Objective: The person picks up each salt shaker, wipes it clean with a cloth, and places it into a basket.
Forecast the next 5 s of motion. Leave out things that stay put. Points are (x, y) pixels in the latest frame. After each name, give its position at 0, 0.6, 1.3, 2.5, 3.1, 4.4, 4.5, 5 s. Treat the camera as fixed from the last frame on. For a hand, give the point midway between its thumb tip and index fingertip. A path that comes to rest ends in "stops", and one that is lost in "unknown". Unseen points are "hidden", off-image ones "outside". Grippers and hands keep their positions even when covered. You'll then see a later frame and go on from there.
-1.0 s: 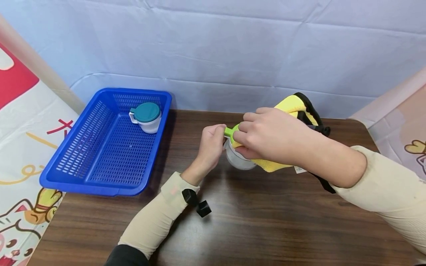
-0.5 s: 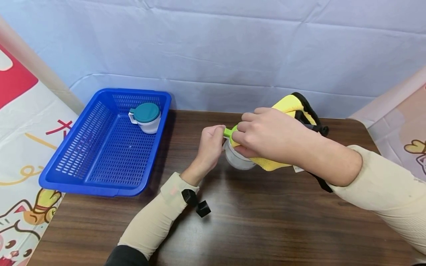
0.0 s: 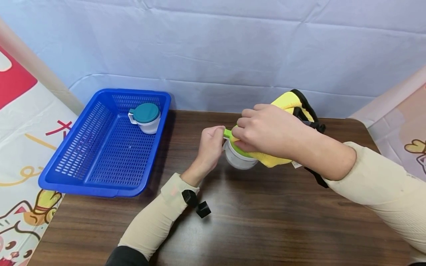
salt shaker with lime green lid: (241, 151) (245, 148) (243, 146) (240, 142) (240, 142) (238, 146) (237, 147) (240, 153)
yellow cloth with black trim: (285, 126) (290, 117) (299, 109) (316, 135) (312, 149) (299, 124) (296, 124) (287, 128)
right hand: (251, 138) (255, 124) (272, 114) (284, 141) (281, 159) (257, 146) (255, 145) (251, 143)

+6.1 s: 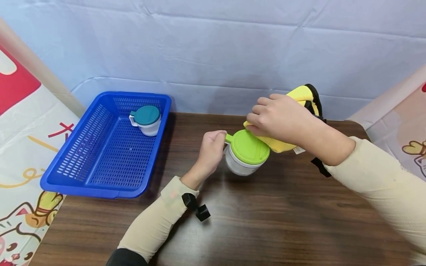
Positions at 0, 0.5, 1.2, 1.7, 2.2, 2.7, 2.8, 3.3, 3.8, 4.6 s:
salt shaker with lime green lid: (246, 151) (241, 149) (237, 147) (235, 146) (234, 145) (234, 143) (233, 143) (234, 141) (225, 139) (199, 134)
yellow cloth with black trim: (289, 121) (293, 118) (305, 136) (317, 152) (332, 172) (331, 186) stops
left hand: (230, 141) (226, 136) (221, 134) (219, 134) (217, 133) (217, 132) (217, 131) (217, 129) (208, 129) (176, 120)
right hand: (258, 124) (273, 111) (289, 123) (303, 138) (322, 157) (317, 168) (315, 171) (312, 174) stops

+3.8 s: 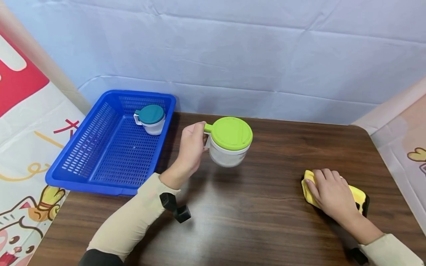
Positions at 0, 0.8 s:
salt shaker with lime green lid: (229, 140) (204, 134)
left hand: (213, 129) (181, 120)

